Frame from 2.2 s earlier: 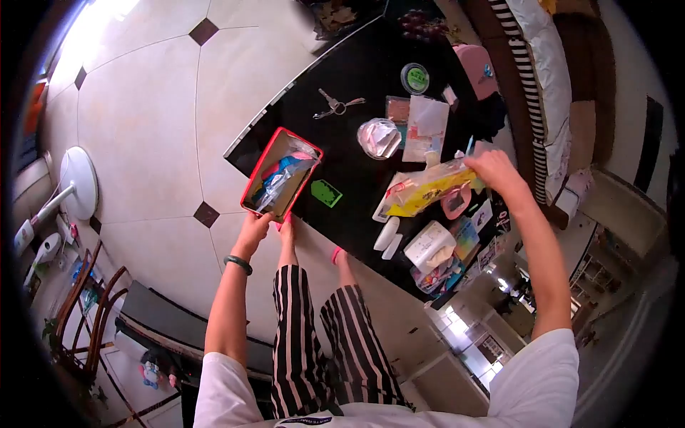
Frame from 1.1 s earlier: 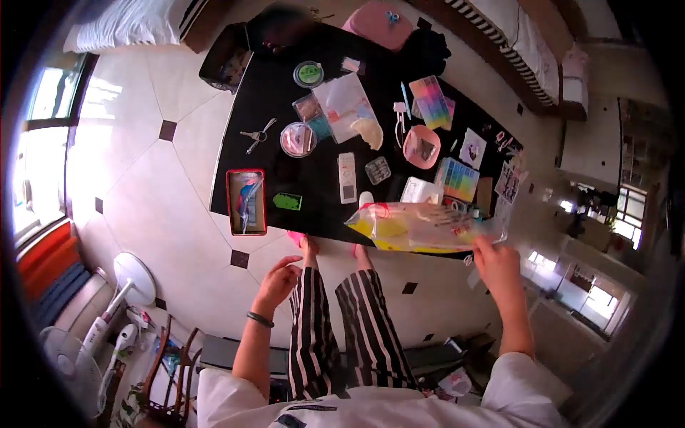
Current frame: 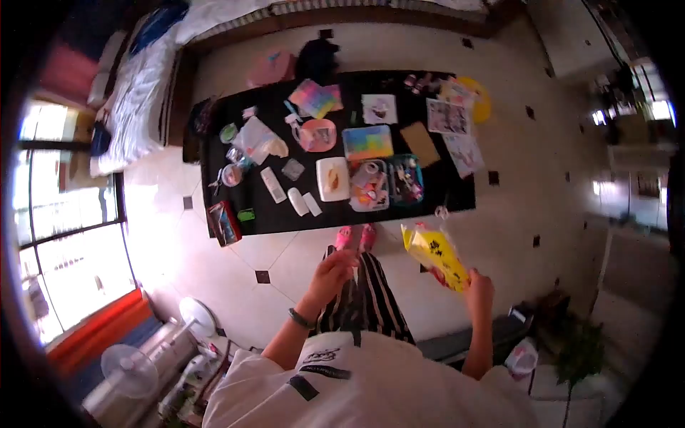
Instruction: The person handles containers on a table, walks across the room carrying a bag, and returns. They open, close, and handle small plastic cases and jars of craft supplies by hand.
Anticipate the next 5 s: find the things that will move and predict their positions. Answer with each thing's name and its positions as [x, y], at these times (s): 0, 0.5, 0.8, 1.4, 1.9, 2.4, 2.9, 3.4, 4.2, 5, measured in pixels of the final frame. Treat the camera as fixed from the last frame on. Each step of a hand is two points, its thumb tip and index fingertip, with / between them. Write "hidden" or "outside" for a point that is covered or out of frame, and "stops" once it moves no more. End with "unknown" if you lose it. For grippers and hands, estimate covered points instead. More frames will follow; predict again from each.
yellow and clear plastic snack bag: [436, 255] [514, 270] [556, 276] [602, 264] [631, 219] [650, 206] [635, 213] [635, 208] [654, 171] hidden
left hand: [344, 262]/[351, 253] [421, 254]/[432, 249] [564, 259]/[569, 245] [608, 252]/[608, 250] [635, 204]/[634, 202] [654, 190]/[653, 190] [641, 201]/[639, 198] [643, 190]/[640, 189] [659, 162]/[658, 160] [658, 187]/[658, 186]
right hand: [468, 280]/[471, 277] [532, 299]/[535, 295] [568, 298]/[568, 298] [601, 277]/[603, 273] [629, 245]/[629, 242] [643, 233]/[643, 232] [625, 247]/[624, 246] [614, 267]/[613, 268] [631, 208]/[629, 210] [610, 184]/[610, 182]

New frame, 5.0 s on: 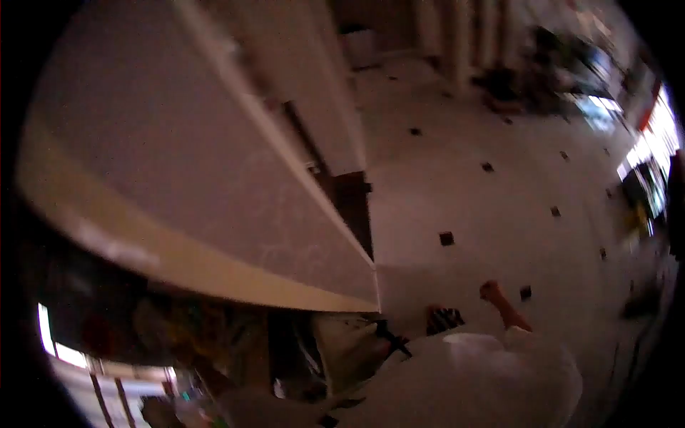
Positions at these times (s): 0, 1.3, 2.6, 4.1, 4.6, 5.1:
left hand: [215, 318]/[215, 320] [526, 181]/[526, 182] [620, 114]/[621, 116] [647, 122]/[648, 125] [646, 130]/[647, 133] [650, 143]/[651, 145]
right hand: [479, 291]/[482, 293] [578, 253]/[577, 255] [633, 177]/[633, 179] [646, 143]/[646, 144] [654, 154]/[654, 155] [657, 163]/[656, 164]

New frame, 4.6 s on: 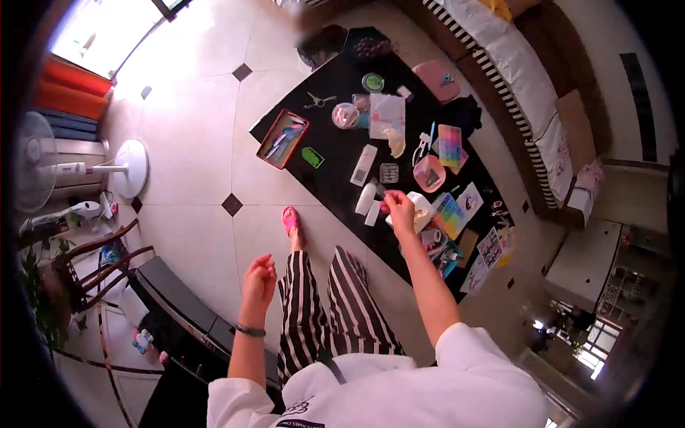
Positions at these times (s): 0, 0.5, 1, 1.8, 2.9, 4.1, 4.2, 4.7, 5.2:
small clear case of press-on nails: [389, 173] [389, 173] [389, 173] [389, 173] [389, 173] [383, 156] [374, 149] [345, 133] [343, 129]
left hand: [269, 272]/[268, 257] [279, 185]/[284, 175] [289, 157]/[294, 150] [319, 131]/[321, 128] [323, 126]/[325, 124] [337, 149]/[343, 148] [341, 145]/[346, 146] [329, 123]/[341, 133] [327, 120]/[339, 128]
right hand: [387, 195]/[384, 194] [350, 117]/[352, 122] [341, 108]/[342, 113] [340, 115]/[344, 120] [353, 131]/[354, 136] [373, 159]/[387, 152] [365, 153]/[380, 144] [341, 137]/[349, 121] [341, 133]/[346, 117]

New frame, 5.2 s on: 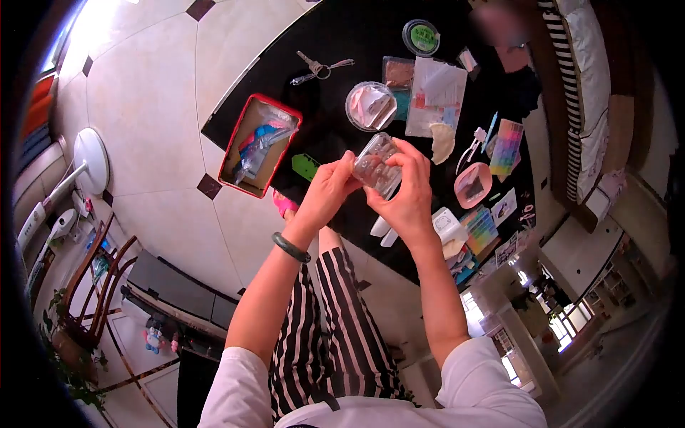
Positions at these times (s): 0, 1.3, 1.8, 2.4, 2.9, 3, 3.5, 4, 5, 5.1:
small clear case of press-on nails: [378, 165] [350, 164] [344, 157] [344, 158] [343, 158] [342, 157] [345, 153] [356, 158] [376, 158] [375, 158]
left hand: [346, 152]/[370, 166] [319, 140]/[339, 154] [310, 145]/[328, 152] [315, 148]/[328, 155] [314, 148]/[326, 153] [314, 148]/[327, 153] [320, 147]/[331, 150] [330, 150]/[343, 154] [349, 155]/[360, 153] [348, 154]/[357, 153]
right hand: [375, 185]/[392, 161] [417, 137]/[388, 133] [422, 137]/[388, 132] [402, 147]/[384, 130] [390, 156]/[382, 129] [391, 156]/[382, 129] [372, 161]/[377, 127] [371, 148]/[370, 138] [356, 184]/[403, 128] [363, 183]/[402, 129]

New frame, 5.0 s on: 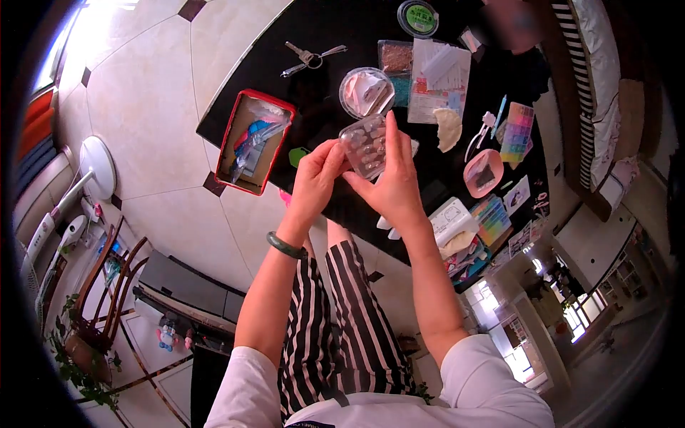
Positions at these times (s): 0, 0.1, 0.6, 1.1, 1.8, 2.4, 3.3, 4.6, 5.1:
small clear case of press-on nails: [366, 147] [366, 147] [350, 141] [350, 143] [341, 147] [350, 159] [364, 184] [396, 125] [390, 110]
left hand: [340, 145]/[353, 142] [338, 144]/[350, 142] [311, 140]/[328, 134] [325, 148]/[324, 122] [291, 139]/[325, 119] [334, 154]/[340, 133] [355, 166]/[357, 160] [377, 103]/[363, 65] [376, 99]/[358, 66]
right hand: [348, 176]/[397, 112] [355, 175]/[395, 113] [396, 164]/[385, 111] [387, 157]/[368, 115] [370, 170]/[369, 120] [369, 157]/[379, 135] [386, 162]/[383, 161] [419, 109]/[424, 118] [403, 86]/[417, 97]

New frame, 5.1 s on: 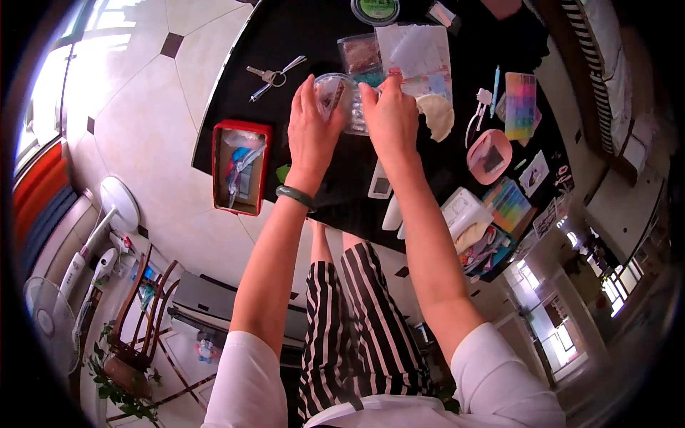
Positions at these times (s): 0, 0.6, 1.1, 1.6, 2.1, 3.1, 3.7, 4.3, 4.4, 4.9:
small clear case of press-on nails: [362, 112] [375, 112] [340, 101] [330, 102] [331, 102] [330, 110] stops
left hand: [339, 107]/[311, 77] [329, 115]/[327, 96] [320, 122]/[321, 113] [320, 118]/[306, 105] [317, 117]/[303, 95] [392, 277]/[402, 253] [536, 406]/[539, 397] [575, 378]/[577, 379] [577, 377]/[579, 377] [589, 354]/[587, 351]
right hand: [364, 86]/[383, 94] [377, 83]/[397, 87] [337, 73]/[357, 80] [334, 77]/[358, 68] [337, 83]/[360, 65] [410, 233]/[364, 230] [443, 294]/[425, 295] [487, 285]/[477, 287] [496, 280]/[485, 281] [509, 240]/[501, 245]

